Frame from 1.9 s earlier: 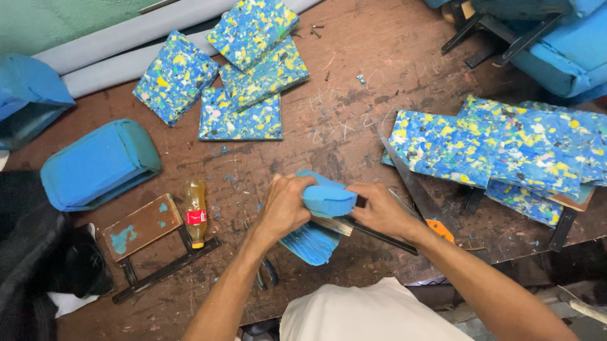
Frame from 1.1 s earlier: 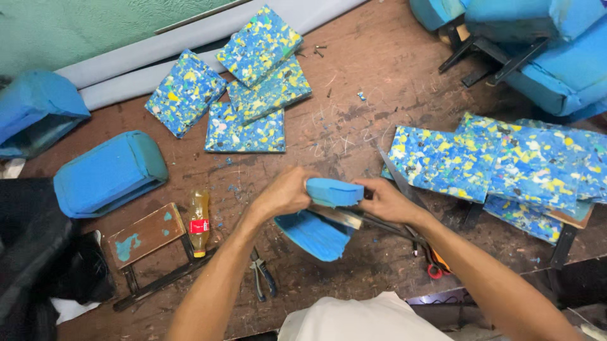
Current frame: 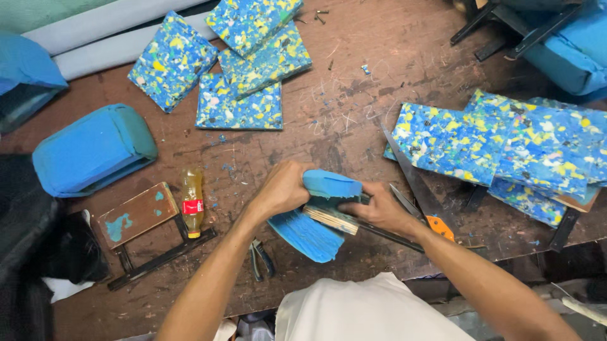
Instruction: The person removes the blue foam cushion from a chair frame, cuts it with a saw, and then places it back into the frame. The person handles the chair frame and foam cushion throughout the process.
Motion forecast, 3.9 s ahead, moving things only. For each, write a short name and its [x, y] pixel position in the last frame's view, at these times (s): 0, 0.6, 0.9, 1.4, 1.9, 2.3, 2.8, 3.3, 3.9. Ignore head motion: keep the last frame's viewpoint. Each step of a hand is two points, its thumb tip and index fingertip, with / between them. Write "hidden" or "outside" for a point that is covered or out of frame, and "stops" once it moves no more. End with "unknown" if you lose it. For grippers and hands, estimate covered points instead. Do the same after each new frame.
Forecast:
blue foam cushion: [318, 210] [309, 214] [306, 213] [302, 206] [292, 207] [277, 203] [280, 204] [270, 212] [265, 218]
metal chair frame with wooden panel: [341, 222] [330, 235] [328, 234] [327, 226] [313, 234] [282, 231] [278, 237] [281, 239] [300, 221]
left hand: [306, 188]/[316, 180] [305, 196]/[311, 185] [313, 192]/[312, 185] [309, 180]/[312, 168] [283, 193]/[282, 181] [241, 208]/[228, 203] [260, 221]/[250, 199] [258, 226]/[244, 217] [293, 219]/[275, 192]
right hand: [343, 209]/[337, 193] [319, 212]/[320, 190] [310, 217]/[315, 187] [309, 193]/[318, 169] [314, 217]/[318, 191] [269, 212]/[285, 203] [262, 215]/[267, 200] [303, 238]/[288, 195] [301, 200]/[303, 190]

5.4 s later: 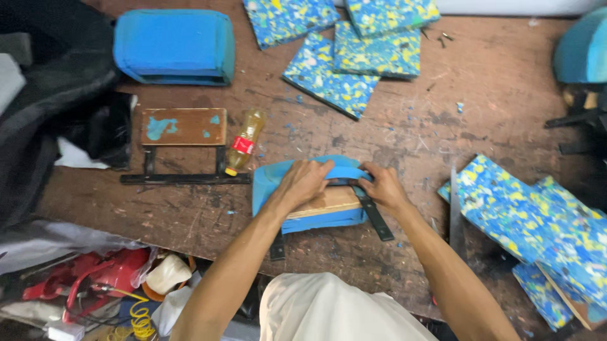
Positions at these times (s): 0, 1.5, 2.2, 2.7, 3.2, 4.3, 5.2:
metal chair frame with wooden panel: [327, 202] [330, 200] [329, 199] [326, 201] [318, 199] [312, 197] [306, 200]
left hand: [326, 181]/[326, 172] [333, 180]/[325, 157] [332, 177]/[323, 158] [310, 177]/[311, 158] [310, 171]/[303, 154] [300, 173]/[293, 155] [286, 173]/[289, 158]
right hand: [358, 181]/[359, 170] [344, 174]/[349, 167] [352, 169]/[348, 158] [353, 169]/[348, 159] [318, 179]/[330, 164] [310, 176]/[327, 162] [314, 175]/[331, 162]

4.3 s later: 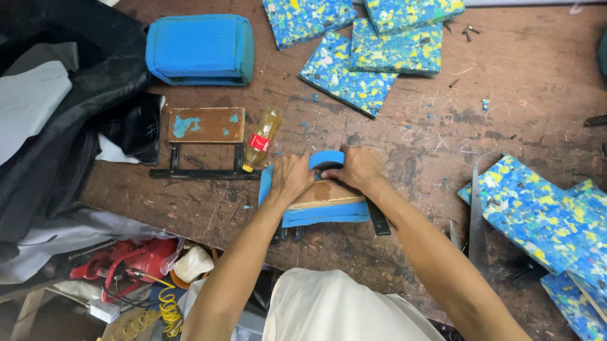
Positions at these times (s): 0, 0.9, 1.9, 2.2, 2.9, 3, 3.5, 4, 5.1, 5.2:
blue foam cushion: [318, 188] [321, 190] [345, 148] [421, 145] [530, 205] [518, 203] [466, 188] [404, 198] [398, 207] [398, 206]
metal chair frame with wooden panel: [325, 194] [320, 195] [348, 182] [415, 161] [343, 153] [347, 149] [354, 152] [345, 151] stops
left hand: [316, 170]/[309, 152] [302, 170]/[306, 155] [325, 181]/[318, 155] [334, 173]/[332, 137] [299, 149]/[299, 140] [303, 150]/[304, 142] [321, 169]/[313, 163] [395, 221]/[368, 177] [384, 227]/[366, 181] [378, 224]/[367, 184]
right hand: [325, 173]/[343, 160] [329, 173]/[347, 159] [367, 159]/[375, 156] [422, 166]/[424, 167] [502, 220]/[510, 210] [494, 219]/[499, 206] [460, 226]/[472, 216] [406, 232]/[419, 220] [406, 228]/[413, 215] [406, 229]/[412, 217]

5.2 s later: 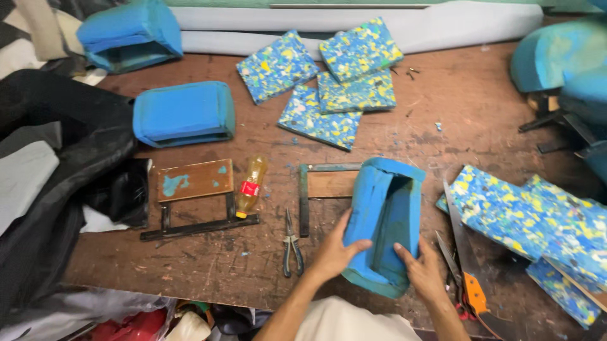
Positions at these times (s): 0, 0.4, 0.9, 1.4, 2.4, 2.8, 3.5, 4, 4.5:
blue foam cushion: [384, 225] [379, 224] [375, 226] [390, 233] [369, 233] [379, 213] [375, 217] [345, 215] [369, 223]
left hand: [370, 245]/[353, 210] [342, 227]/[343, 209] [342, 235]/[340, 213] [375, 254]/[361, 197] [340, 210]/[337, 185] [367, 202]/[341, 175] [344, 231]/[338, 183] [347, 225]/[318, 186] [328, 215]/[319, 214]
right hand: [396, 247]/[399, 234] [403, 245]/[402, 233] [389, 248]/[396, 228] [408, 225]/[414, 215] [412, 214]/[408, 206] [373, 237]/[392, 220] [403, 259]/[399, 233] [362, 250]/[360, 232] [398, 258]/[403, 241]

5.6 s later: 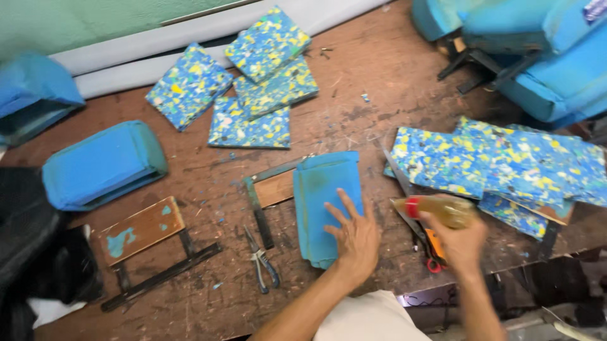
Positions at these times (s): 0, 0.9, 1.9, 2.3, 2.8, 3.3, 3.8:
blue foam cushion: [328, 207] [311, 211] [314, 212] [304, 213] [306, 209] [308, 208] [304, 213]
plastic glue bottle with red label: [438, 209] [368, 203] [392, 196] [362, 199] [325, 182] [331, 231] [332, 245]
left hand: [375, 227]/[364, 194] [274, 225]/[271, 198] [310, 238]/[301, 193] [296, 217]/[289, 195] [289, 214]/[267, 188] stops
right hand: [424, 213]/[437, 197] [359, 205]/[366, 194] [405, 194]/[400, 186] [354, 210]/[362, 184] [309, 195]/[323, 171] [323, 240]/[323, 223] [328, 250]/[328, 233]

